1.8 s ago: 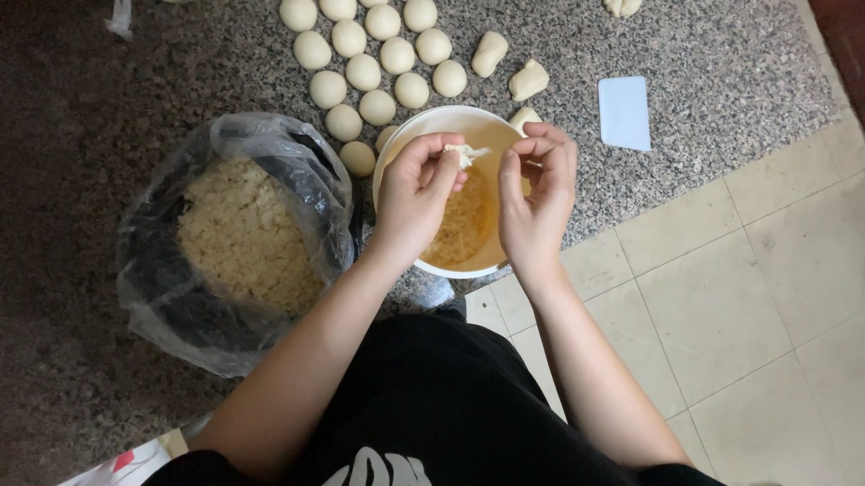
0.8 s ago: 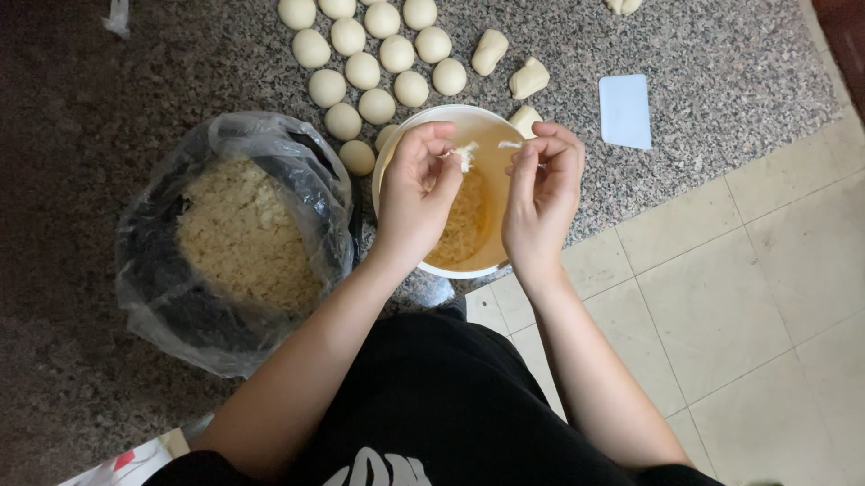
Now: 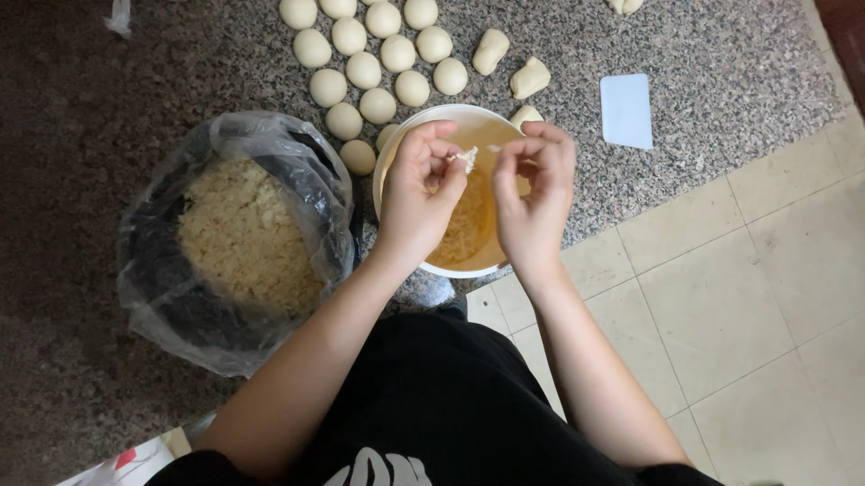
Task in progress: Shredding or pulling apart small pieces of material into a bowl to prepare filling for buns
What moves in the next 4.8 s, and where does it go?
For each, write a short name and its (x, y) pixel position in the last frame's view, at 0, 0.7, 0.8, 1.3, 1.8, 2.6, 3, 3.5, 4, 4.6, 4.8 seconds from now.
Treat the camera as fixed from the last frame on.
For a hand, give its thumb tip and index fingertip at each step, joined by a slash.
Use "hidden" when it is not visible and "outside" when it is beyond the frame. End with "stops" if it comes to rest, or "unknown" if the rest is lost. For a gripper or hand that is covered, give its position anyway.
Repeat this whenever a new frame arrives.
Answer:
left hand: (462, 165)/(454, 128) (463, 165)/(455, 126) (465, 166)/(456, 127) (465, 164)/(455, 124) (458, 155)/(443, 119) (465, 163)/(450, 119) (462, 157)/(447, 119) (464, 163)/(448, 121) (467, 162)/(450, 122) (465, 154)/(474, 132) (466, 170)/(477, 138)
right hand: (510, 153)/(512, 153) (475, 162)/(481, 150) (481, 161)/(483, 157) (478, 162)/(484, 147) (509, 156)/(516, 137) (479, 158)/(478, 161) (492, 152)/(494, 155) (477, 163)/(480, 160) (488, 156)/(484, 156) (502, 152)/(506, 162) (518, 142)/(504, 149)

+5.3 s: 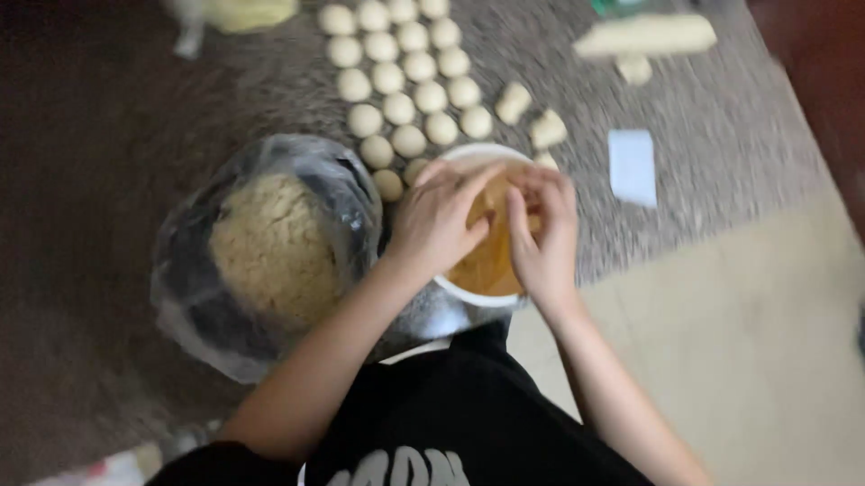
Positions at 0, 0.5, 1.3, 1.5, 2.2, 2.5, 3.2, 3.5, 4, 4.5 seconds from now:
pale chunk of cooked meat: hidden hidden hidden (292, 238) (329, 204) (513, 188) (540, 190) (536, 189) (529, 194) (537, 201)
left hand: (488, 217)/(506, 159) (396, 244)/(402, 218) (320, 246)/(303, 235) (301, 248)/(287, 236) (337, 215)/(335, 188) (526, 199)/(520, 160) (550, 195)/(549, 175) (543, 195)/(542, 172) (536, 187)/(539, 171) (542, 196)/(542, 195)
right hand: (513, 190)/(515, 183) (500, 204)/(499, 198) (508, 202)/(507, 196) (504, 195)/(503, 190) (510, 201)/(510, 194) (554, 194)/(549, 187) (569, 195)/(563, 192) (556, 203)/(558, 193) (582, 192)/(575, 193) (561, 201)/(560, 200)

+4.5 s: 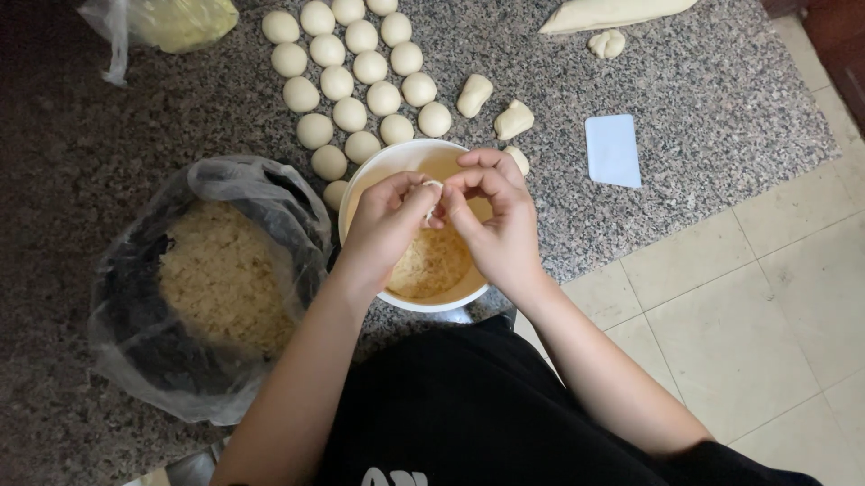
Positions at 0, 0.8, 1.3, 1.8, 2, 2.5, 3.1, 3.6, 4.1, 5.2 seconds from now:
left hand: (437, 187)/(441, 187) (441, 182)/(442, 181) (433, 181)/(438, 175) (420, 175)/(435, 153) (425, 181)/(434, 152) (425, 182)/(434, 145) (431, 185)/(435, 183) (432, 184)/(436, 181) (429, 186)/(433, 180) (438, 188)/(443, 178)
right hand: (449, 189)/(450, 187) (452, 190)/(455, 184) (466, 185)/(470, 177) (438, 191)/(445, 180) (450, 187)/(454, 185) (453, 185)/(456, 185) (465, 180)/(462, 181) (464, 182)/(464, 183) (471, 176)/(468, 177) (446, 186)/(447, 173)

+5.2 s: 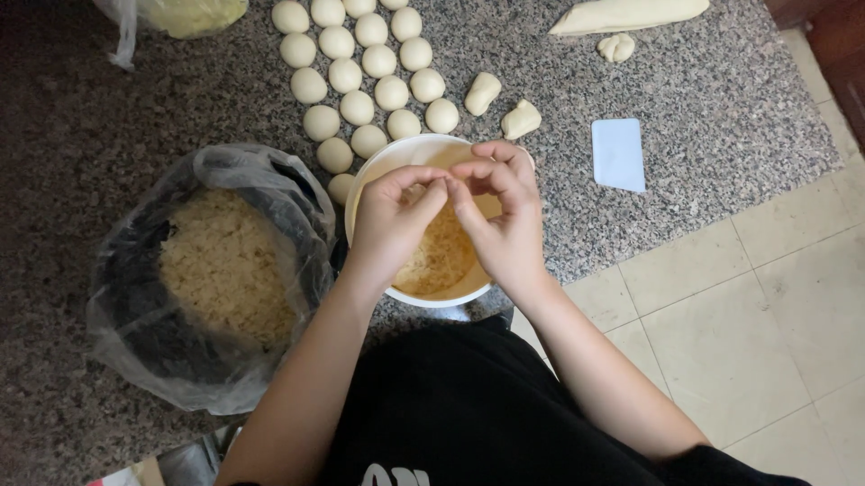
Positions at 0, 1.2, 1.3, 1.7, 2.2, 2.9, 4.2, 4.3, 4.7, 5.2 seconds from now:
left hand: (446, 184)/(451, 175) (442, 183)/(445, 177) (435, 178)/(441, 173) (441, 175)/(444, 168) (439, 182)/(436, 155) (439, 180)/(433, 150) (437, 173)/(444, 161) (441, 170)/(448, 166) (445, 176)/(449, 161) (447, 179)/(448, 168)
right hand: (454, 183)/(456, 170) (470, 176)/(469, 179) (486, 170)/(483, 174) (467, 185)/(467, 168) (466, 179)/(469, 175) (463, 179)/(472, 167) (472, 174)/(480, 163) (462, 179)/(469, 167) (466, 172)/(468, 173) (487, 167)/(485, 169)

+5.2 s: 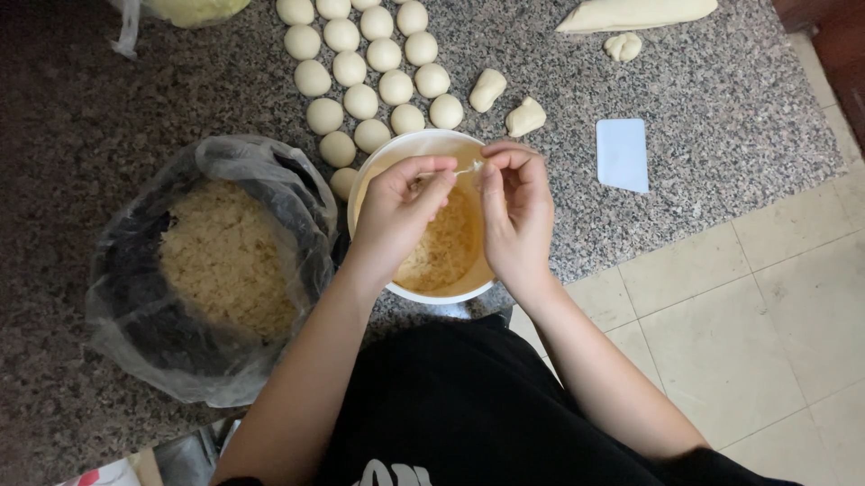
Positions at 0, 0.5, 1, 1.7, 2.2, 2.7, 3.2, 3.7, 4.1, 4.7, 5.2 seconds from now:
pale chunk of cooked meat: (457, 171) (463, 171) (450, 169) (415, 187) (375, 181) (355, 170) (406, 188) (438, 179) (423, 187) (401, 200) (405, 201)
small pale scrap of cooked meat: hidden hidden hidden hidden hidden hidden (429, 204) (443, 188) stops
left hand: (453, 176)/(454, 165) (457, 180)/(457, 175) (447, 174)/(449, 170) (443, 183)/(442, 176) (410, 181)/(403, 168) (382, 160)/(373, 146) (402, 158)/(424, 160) (440, 185)/(446, 152) (438, 199)/(436, 161) (432, 197)/(425, 161) (422, 196)/(422, 162)
right hand: (494, 164)/(492, 166) (487, 166)/(487, 164) (463, 178)/(464, 171) (465, 175)/(467, 173) (398, 253)/(409, 237) (362, 221)/(368, 220) (438, 213)/(441, 208) (461, 184)/(465, 168) (456, 189)/(454, 182) (447, 195)/(452, 192) (448, 201)/(455, 188)

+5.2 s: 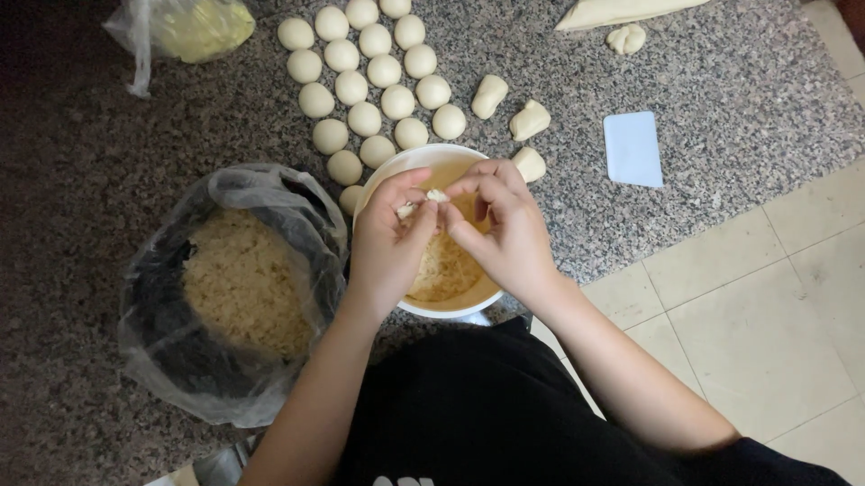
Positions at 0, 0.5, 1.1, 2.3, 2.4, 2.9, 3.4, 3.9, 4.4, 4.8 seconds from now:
right hand: (446, 208)/(452, 195) (477, 184)/(479, 185) (447, 205)/(450, 200) (474, 181)/(468, 182) (467, 182)/(464, 184) (466, 183)/(462, 186) (465, 189)/(464, 187) (470, 188)/(468, 186) (458, 192)/(457, 190) (455, 197)/(458, 192)

